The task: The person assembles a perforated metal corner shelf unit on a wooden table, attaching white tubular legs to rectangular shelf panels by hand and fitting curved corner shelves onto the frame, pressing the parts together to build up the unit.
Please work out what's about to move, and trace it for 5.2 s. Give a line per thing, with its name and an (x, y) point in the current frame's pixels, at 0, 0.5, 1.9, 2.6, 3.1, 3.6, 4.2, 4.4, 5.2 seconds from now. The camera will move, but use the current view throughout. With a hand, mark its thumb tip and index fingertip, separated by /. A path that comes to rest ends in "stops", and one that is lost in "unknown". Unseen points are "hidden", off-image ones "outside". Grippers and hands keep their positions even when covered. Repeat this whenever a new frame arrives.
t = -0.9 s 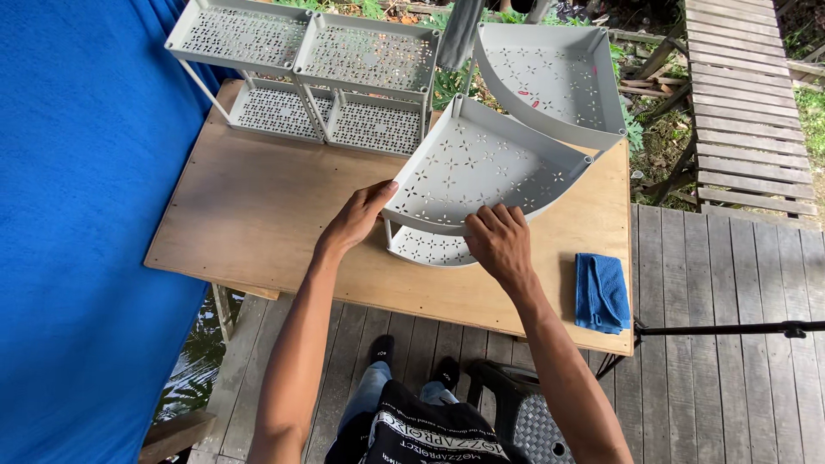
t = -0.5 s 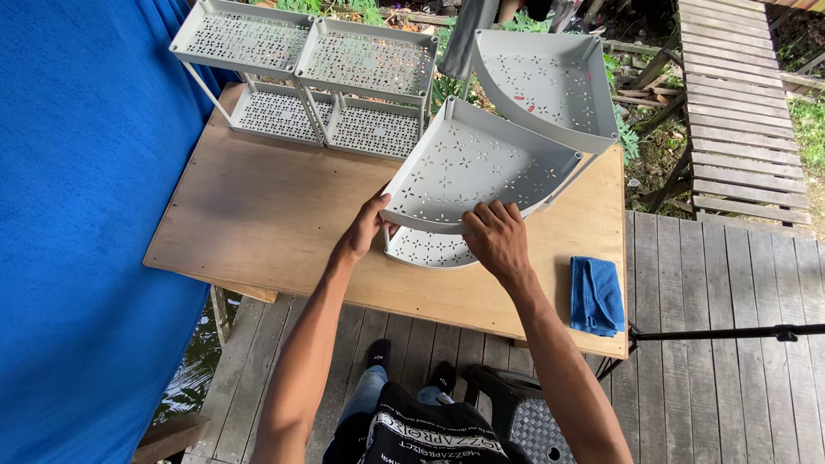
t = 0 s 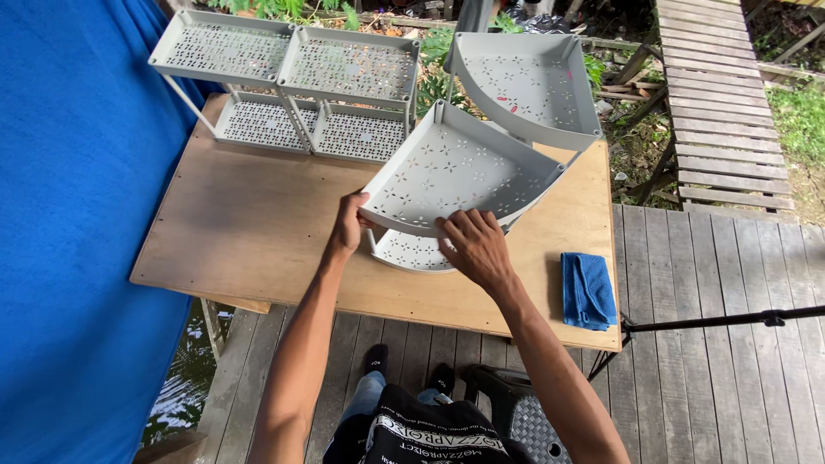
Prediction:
grey two-tier corner shelf: (454, 182) (445, 194) (453, 195) (440, 196) (447, 196) (441, 197) (458, 204) (505, 212) (714, 171)
left hand: (362, 194)/(381, 198) (357, 166)/(341, 135) (379, 151)/(362, 146) (360, 163)/(357, 174) (443, 150)/(436, 114) (414, 157)/(407, 140) (368, 190)/(377, 199) (408, 192)/(419, 201) (654, 201)/(644, 194)
right hand: (441, 237)/(441, 222) (549, 227)/(548, 203) (545, 159)/(539, 156) (520, 160)/(520, 180) (522, 167)/(521, 187) (523, 166)/(522, 184) (571, 196)/(542, 192) (633, 219)/(604, 204) (691, 221)/(745, 217)

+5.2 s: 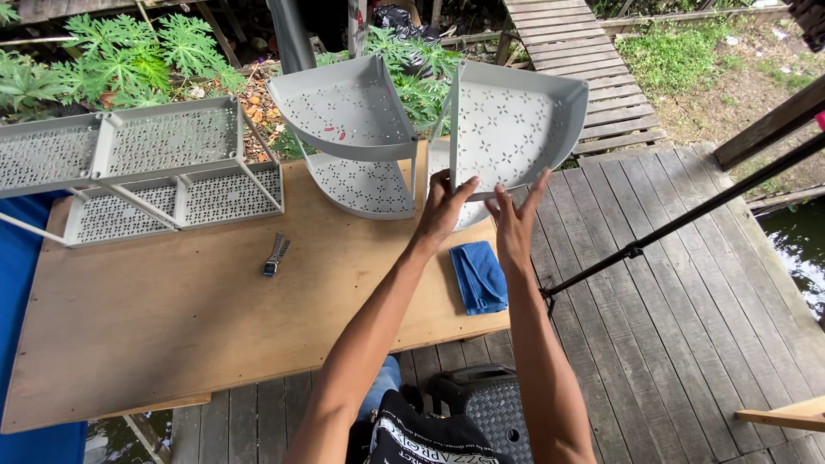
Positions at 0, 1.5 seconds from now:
grey two-tier corner shelf: (508, 139) (448, 103)
left hand: (473, 179)/(469, 175) (357, 143)/(307, 134)
right hand: (504, 188)/(549, 170) (439, 138)/(472, 120)

